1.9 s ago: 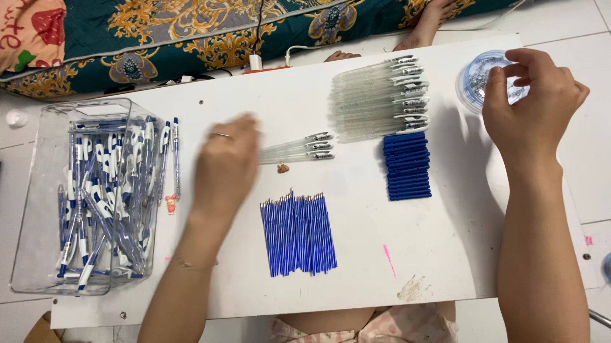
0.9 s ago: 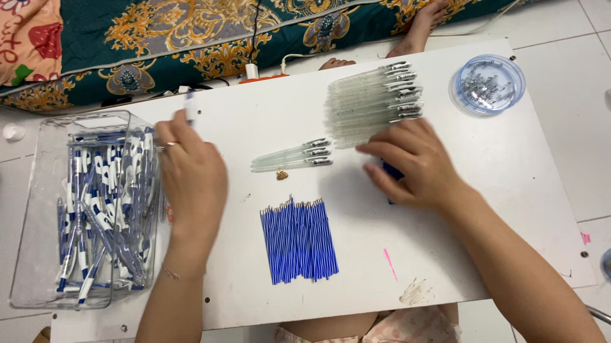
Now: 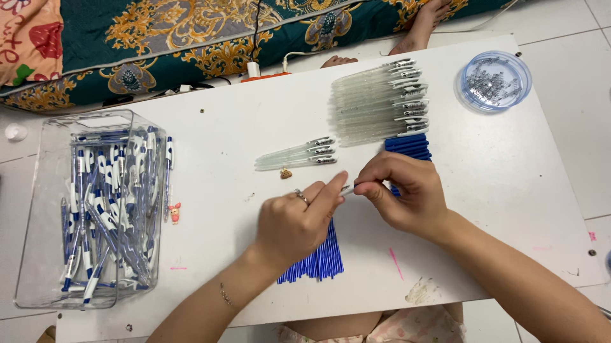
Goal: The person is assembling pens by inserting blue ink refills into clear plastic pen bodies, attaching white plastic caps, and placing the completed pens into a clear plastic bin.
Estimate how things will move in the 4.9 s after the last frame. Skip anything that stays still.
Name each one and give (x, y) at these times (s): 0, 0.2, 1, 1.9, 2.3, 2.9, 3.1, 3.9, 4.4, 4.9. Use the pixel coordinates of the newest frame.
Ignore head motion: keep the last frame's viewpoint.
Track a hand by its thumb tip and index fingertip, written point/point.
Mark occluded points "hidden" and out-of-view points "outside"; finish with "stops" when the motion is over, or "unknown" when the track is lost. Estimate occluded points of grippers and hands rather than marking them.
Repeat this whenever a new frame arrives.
clear pen barrel with white clip: (320, 198) (319, 192) (289, 169) (282, 169) (275, 160) (268, 164) (274, 166) (268, 163) (266, 148) (280, 118)
blue pen plunger: (359, 187) (370, 175) (408, 140) stops
blue ink refill: hidden hidden (305, 160) (404, 139) (354, 174) (304, 240) (307, 238) (307, 238) (307, 238) hidden
left hand: (336, 195)/(346, 173) (323, 190)/(356, 167) (278, 173)/(318, 147) (286, 155)/(314, 151) (272, 149)/(304, 142) (278, 149)/(308, 144) (299, 155)/(315, 151) (302, 158)/(319, 153) (274, 141)/(280, 141) (290, 118)/(295, 115)
right hand: (355, 182)/(358, 187) (368, 169)/(372, 173) (434, 156)/(429, 155) (416, 134)/(413, 138) (370, 221)/(356, 215) (314, 275)/(306, 277) (327, 268)/(302, 268) (433, 112)/(420, 104) (513, 70)/(497, 59) (515, 67)/(501, 63)

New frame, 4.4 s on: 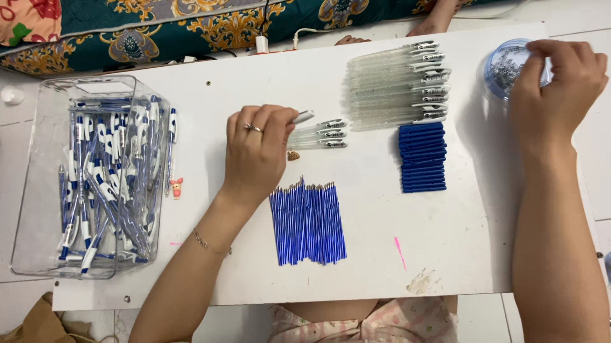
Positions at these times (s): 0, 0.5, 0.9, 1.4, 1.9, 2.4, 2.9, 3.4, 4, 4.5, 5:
clear pen barrel with white clip: (275, 128) (291, 97) (298, 115) (306, 119) stops
clear pen barrel with white clip: hidden hidden hidden hidden hidden hidden hidden hidden hidden (211, 147) (240, 136)
bunch of blue and white pens: hidden hidden hidden hidden hidden hidden (100, 167) (97, 156) outside (170, 178) (187, 166)
blue pen plunger: hidden hidden hidden hidden hidden hidden hidden hidden hidden (223, 121) (265, 110)
left hand: (286, 119)/(292, 119) (302, 97)/(308, 94) (313, 109)/(321, 110) (321, 114)/(331, 117) (310, 109)/(318, 104) (114, 145)/(75, 147) (143, 152)/(101, 142) (126, 148)/(97, 155) (34, 106)/outside (194, 172)/(164, 137) (223, 146)/(225, 129)
right hand: (543, 59)/(527, 46) (547, 56)/(531, 51) (548, 57)/(533, 51) (546, 57)/(530, 52) (546, 57)/(530, 52) (541, 50)/(529, 51) (538, 52)/(524, 51) (537, 51)/(524, 52) (529, 53)/(517, 54) (519, 56)/(509, 54) (497, 65)/(489, 62)

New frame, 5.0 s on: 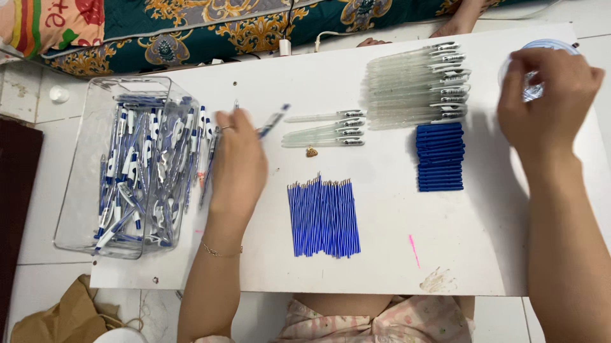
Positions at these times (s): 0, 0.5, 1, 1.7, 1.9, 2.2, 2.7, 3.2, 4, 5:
clear pen barrel with white clip: (260, 132) (289, 134) (297, 137) (293, 137) (288, 134) (324, 159) (333, 172) (344, 186) (322, 184) (320, 182)
blue pen plunger: (284, 108) (319, 117) (326, 123) (324, 123) (317, 119) (368, 155) (380, 168) (389, 177) (473, 123) (434, 130)
left hand: (243, 141)/(246, 125) (282, 138)/(305, 114) (291, 139)/(320, 118) (285, 139)/(319, 116) (282, 129)/(309, 108) (348, 164)/(327, 120) (345, 161)/(348, 164) (365, 185)/(364, 187) (344, 173)/(367, 164) (342, 167)/(363, 159)
right hand: (520, 64)/(512, 62) (362, 151)/(358, 145) (361, 142)/(355, 143) (361, 141)/(355, 138) (369, 138)/(361, 126) (375, 152)/(370, 148) (379, 166)/(377, 169) (391, 178)/(394, 178) (492, 114)/(502, 112) (456, 156)/(451, 142)

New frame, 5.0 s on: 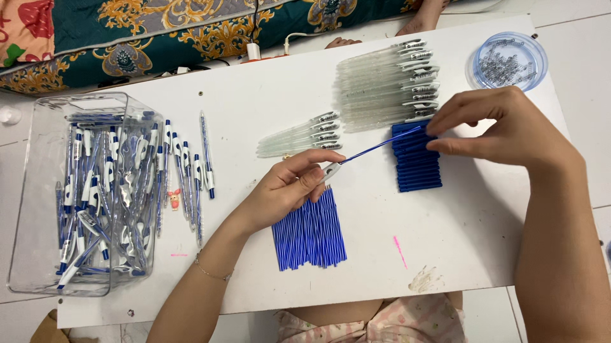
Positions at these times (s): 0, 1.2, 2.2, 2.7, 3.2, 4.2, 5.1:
clear pen barrel with white clip: (301, 188) (272, 163) (279, 165) (297, 168) (309, 155) (297, 143) (302, 140)
blue ink refill: (380, 145) (312, 226) (366, 234) (366, 234) (366, 234) (365, 234) (331, 234)
left hand: (322, 170)/(343, 160) (290, 154)/(321, 141) (332, 171)/(338, 163) (329, 164)/(335, 165) (312, 152)/(324, 153) (294, 149)/(303, 141) (203, 151)/(193, 132)
right hand: (435, 150)/(429, 136) (318, 236)/(305, 227) (371, 152)/(352, 139) (468, 70)/(467, 51) (362, 152)/(359, 151) (376, 214)/(376, 217) (330, 200)/(330, 207)

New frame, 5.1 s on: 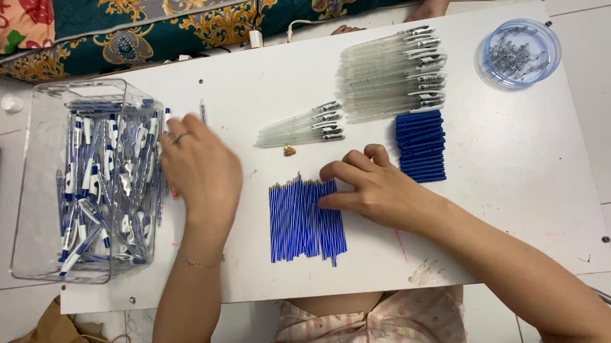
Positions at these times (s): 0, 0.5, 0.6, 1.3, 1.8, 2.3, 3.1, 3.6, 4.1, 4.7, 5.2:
clear pen barrel with white clip: (203, 119) (200, 140) (197, 139) (316, 151) (288, 159) (282, 149) (251, 136) (253, 137) (258, 138) (280, 149) (222, 129)
blue pen plunger: hidden hidden hidden hidden (354, 174) (347, 156) (375, 123) (417, 119) stops
blue ink refill: hidden hidden hidden hidden hidden hidden (314, 132) (318, 135) (324, 142) (343, 160) (413, 110)
left hand: (203, 143)/(192, 124) (207, 155)/(192, 153) (205, 155)/(191, 151) (318, 160)/(319, 152) (309, 165)/(296, 158) (292, 147)/(286, 148) (254, 132)/(251, 133) (265, 133)/(259, 136) (275, 136)/(269, 139) (299, 151)/(292, 148) (234, 125)/(228, 128)
right hand: (330, 194)/(330, 202) (341, 187)/(337, 188) (342, 187)/(336, 187) (357, 166)/(351, 144) (351, 170)/(348, 172) (357, 155)/(351, 158) (400, 118)/(396, 119) (439, 129)/(435, 125) (438, 130)/(432, 126) (367, 183)/(358, 162) (436, 111)/(441, 110)

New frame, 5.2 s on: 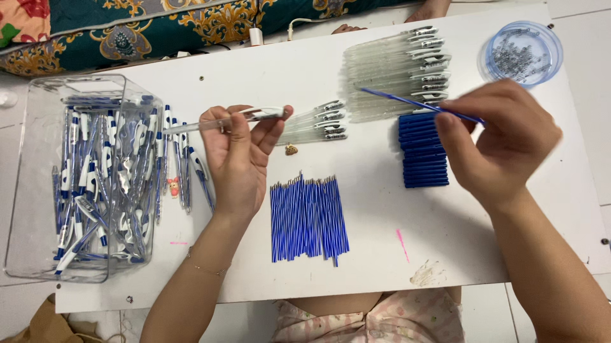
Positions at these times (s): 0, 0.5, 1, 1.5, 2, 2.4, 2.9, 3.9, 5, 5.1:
clear pen barrel with white clip: (225, 122) (242, 126) (263, 140) (277, 137) (298, 139) (344, 142) (303, 119) stops
blue ink refill: (420, 105) (306, 208) (310, 214) (310, 214) hidden hidden hidden hidden hidden hidden
left hand: (238, 118)/(232, 121) (263, 123)/(257, 124) (291, 143)/(280, 136) (304, 144)/(291, 139) (319, 152)/(260, 123) (333, 158)/(326, 142) (289, 126)/(302, 118) (309, 120)/(321, 109) (390, 144)/(399, 147) (392, 145)/(394, 151)
right hand: (442, 106)/(447, 106) (317, 231)/(321, 229) (357, 161)/(333, 147) (481, 78)/(463, 59) (365, 161)/(371, 129) (372, 146)/(370, 134) (359, 150)/(360, 121) (396, 120)/(396, 111) (473, 127)/(469, 139) (471, 129)/(474, 154)

